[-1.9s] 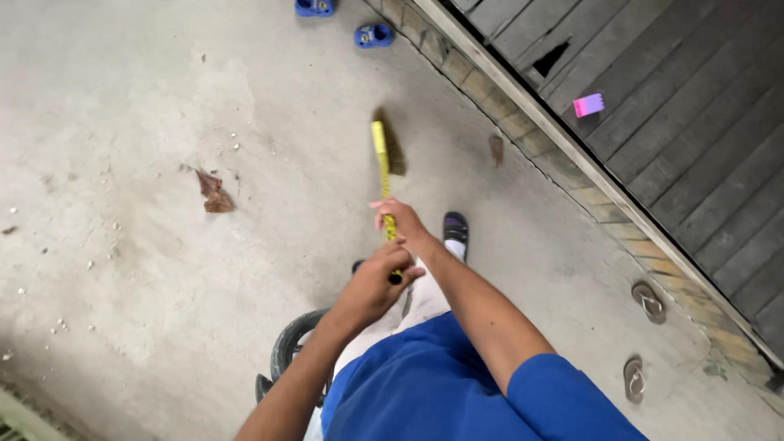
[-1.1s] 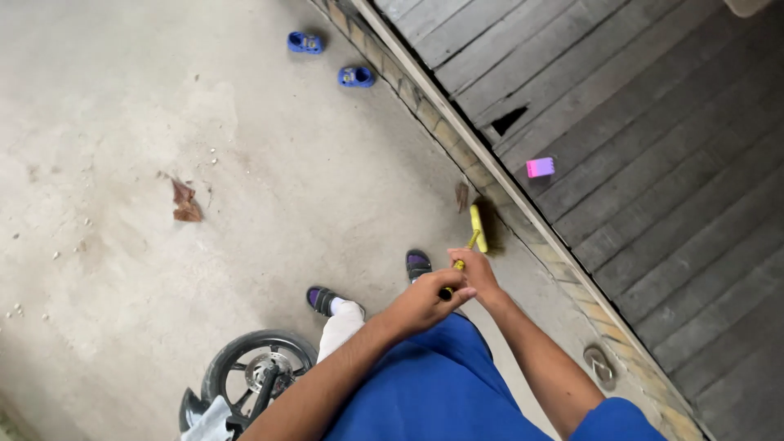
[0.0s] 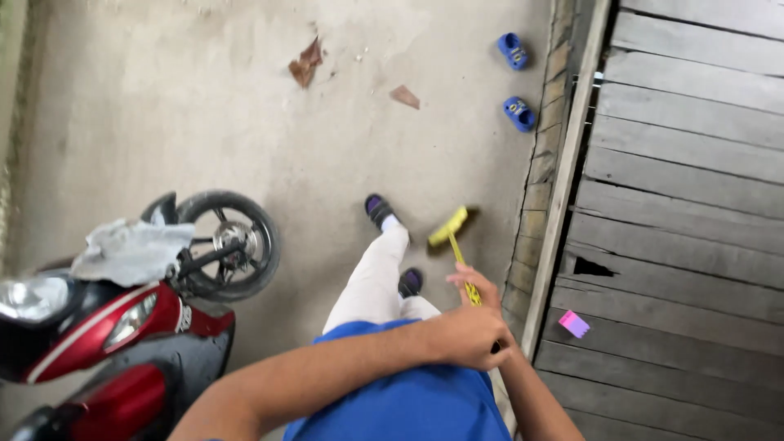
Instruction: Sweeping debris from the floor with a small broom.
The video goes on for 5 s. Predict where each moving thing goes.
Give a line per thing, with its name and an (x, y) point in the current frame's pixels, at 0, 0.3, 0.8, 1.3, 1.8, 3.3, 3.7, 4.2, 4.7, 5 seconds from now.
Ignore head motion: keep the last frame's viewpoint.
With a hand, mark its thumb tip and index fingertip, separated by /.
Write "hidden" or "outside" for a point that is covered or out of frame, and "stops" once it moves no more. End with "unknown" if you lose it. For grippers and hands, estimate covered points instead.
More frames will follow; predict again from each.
yellow broom with patterned handle: (456, 245) (420, 153) (418, 127) (352, 58) outside (379, 14) outside outside outside outside
left hand: (504, 354)/(503, 347) (494, 238)/(477, 236) (493, 181)/(482, 181) (411, 45)/(405, 55) outside/(389, 2) outside outside outside outside outside
right hand: (451, 282)/(448, 278) (431, 197)/(437, 184) (436, 163)/(440, 144) (374, 79)/(371, 70) (393, 54)/(383, 59) (431, 45)/(429, 49) outside outside outside outside

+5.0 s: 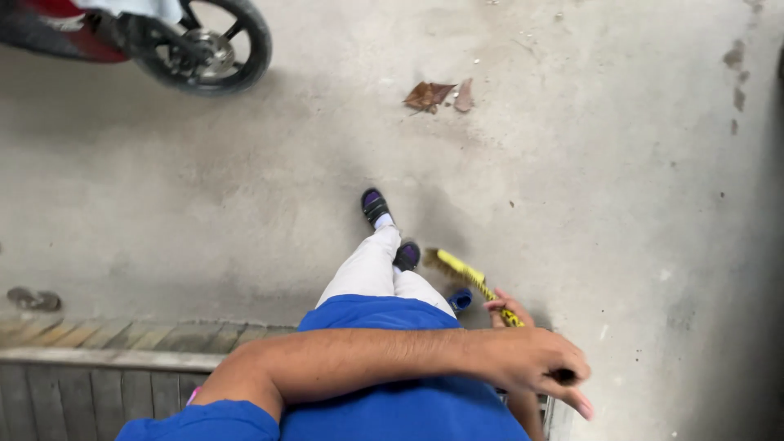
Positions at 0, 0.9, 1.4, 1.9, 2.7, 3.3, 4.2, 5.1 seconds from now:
yellow broom with patterned handle: (480, 285) (589, 198) (631, 177) (618, 117) (496, 95) (469, 203) (535, 269) (587, 243)
left hand: (576, 414)/(545, 378) (626, 376)/(601, 340) (692, 289)/(666, 268) (738, 261)/(710, 252) (590, 153)/(573, 174) (558, 252)/(542, 275) (679, 369)/(661, 396) (711, 352)/(715, 382)
right hand: (492, 305)/(490, 301) (565, 258)/(582, 236) (604, 215)/(614, 208) (561, 190)/(541, 179) (501, 150)/(489, 149) (470, 247)/(468, 244) (521, 319)/(524, 309) (545, 301)/(555, 290)

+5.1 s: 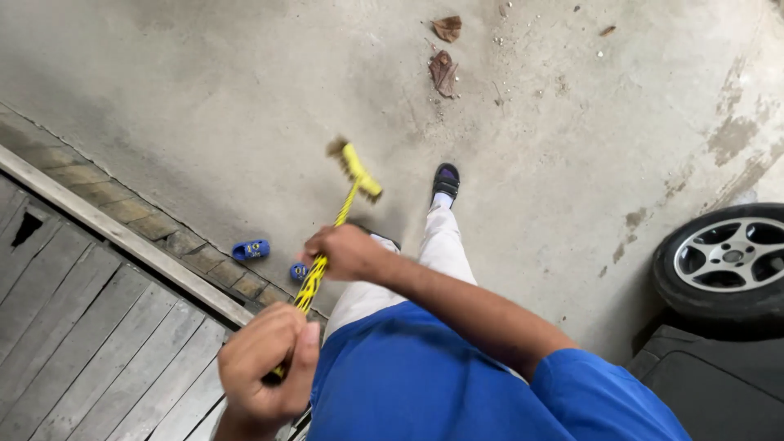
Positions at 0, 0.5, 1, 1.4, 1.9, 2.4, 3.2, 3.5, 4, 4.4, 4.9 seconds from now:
yellow broom with patterned handle: (347, 206) (398, 149) (357, 174) (382, 167) (361, 168) (352, 156) (260, 215) (325, 154) (287, 108) (326, 87) (425, 9)
left hand: (320, 311)/(305, 340) (394, 221)/(394, 226) (354, 300)/(339, 323) (383, 248)/(380, 248) (325, 294)/(305, 318) (351, 234)/(341, 241) (236, 304)/(226, 319) (328, 217)/(325, 230) (287, 165)/(277, 203) (399, 91)/(388, 115) (424, 50)/(407, 76)
right hand: (305, 257)/(324, 255) (380, 201)/(382, 196) (335, 247)/(339, 244) (370, 219)/(372, 210) (335, 237)/(346, 232) (347, 205)/(351, 196) (268, 264)/(270, 259) (344, 200)/(339, 192) (285, 184)/(297, 177) (352, 131)/(356, 131) (403, 88)/(405, 83)

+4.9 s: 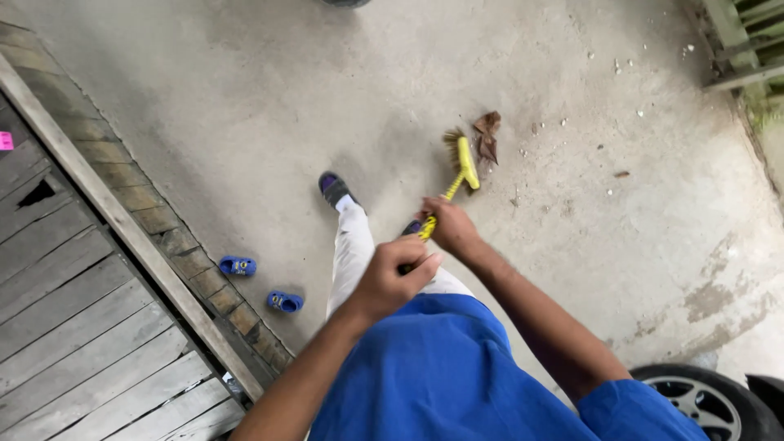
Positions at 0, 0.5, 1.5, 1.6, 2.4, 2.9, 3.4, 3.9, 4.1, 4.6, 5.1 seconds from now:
yellow broom with patterned handle: (456, 185) (399, 132) (336, 56) (376, 63) outside (465, 1) outside outside (506, 23) outside (513, 24)
left hand: (437, 262)/(418, 274) (438, 202)/(417, 199) (307, 77)/(286, 85) (341, 92)/(322, 97) (315, 1)/outside (448, 32)/(431, 20) outside outside (465, 31)/(440, 31) outside (507, 31)/(482, 29)
right hand: (421, 216)/(424, 211) (397, 173)/(393, 166) (326, 113)/(323, 108) (364, 120)/(361, 113) (291, 20)/(302, 35) (435, 54)/(443, 61) (369, 30)/(379, 43) (381, 45)/(383, 47) (446, 86)/(444, 83) (393, 53)/(394, 56) (458, 84)/(457, 84)

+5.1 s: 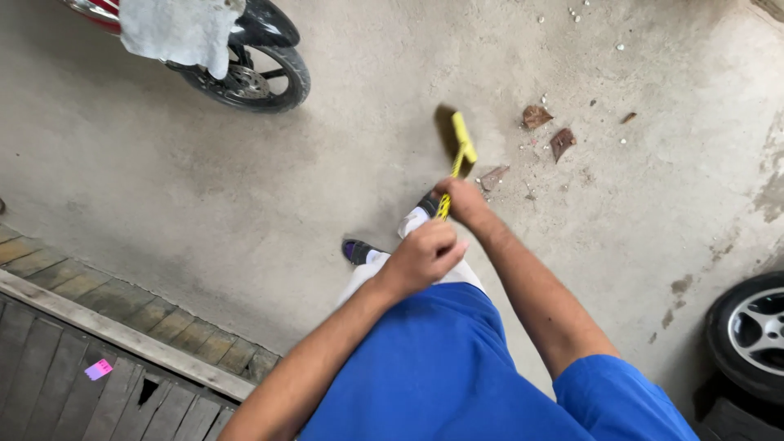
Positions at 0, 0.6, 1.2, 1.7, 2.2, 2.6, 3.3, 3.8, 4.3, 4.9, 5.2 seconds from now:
yellow broom with patterned handle: (459, 162) (399, 195) (468, 163) (480, 142) (472, 147) (512, 107) (531, 179) (521, 253) (576, 225) (534, 254) (577, 259)
left hand: (460, 245)/(437, 252) (426, 340)/(393, 341) (492, 299)/(445, 296) (550, 249)/(517, 255) (538, 292)/(480, 289) (498, 218)/(476, 211) (608, 328)/(562, 318) (598, 368)/(576, 378) (593, 360)/(570, 375) (575, 363)/(549, 372) (592, 401)/(559, 414)
right hand: (433, 198)/(432, 195) (373, 251)/(379, 249) (432, 203)/(433, 196) (469, 181)/(466, 170) (450, 195)/(456, 192) (473, 157)/(477, 153) (485, 218)/(493, 220) (483, 285)/(488, 278) (517, 259)/(523, 254) (501, 276)/(505, 267) (514, 288)/(520, 280)

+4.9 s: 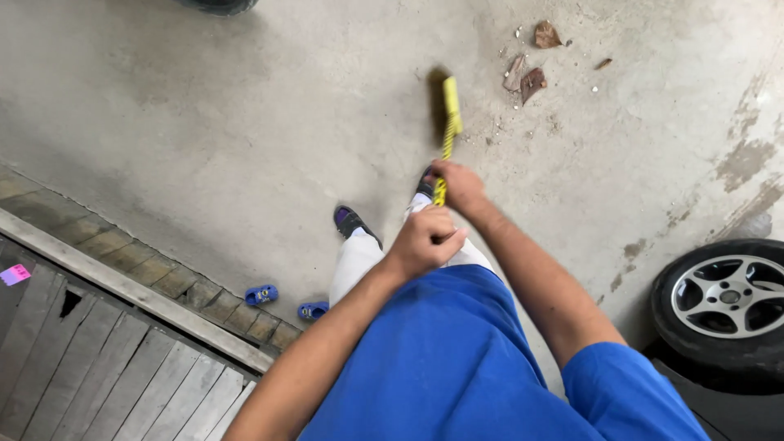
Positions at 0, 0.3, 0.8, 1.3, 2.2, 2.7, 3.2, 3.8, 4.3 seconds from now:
yellow broom with patterned handle: (450, 138) (486, 132) (443, 149) (481, 140) (499, 213) (445, 299) (517, 214) (474, 230) (547, 213)
left hand: (463, 235)/(435, 245) (463, 259)/(427, 271) (489, 268)/(464, 275) (506, 306)/(463, 316) (503, 318)/(488, 323) outside (455, 353)/(449, 358) (447, 358)/(432, 364) (528, 348)/(501, 366)
right hand: (425, 180)/(432, 173) (433, 186)/(441, 180) (426, 199)/(428, 191) (440, 199)/(443, 189) (466, 236)/(474, 232) (391, 333)/(407, 332) (449, 254)/(457, 253) (432, 273)/(429, 271) (476, 256)/(478, 252)

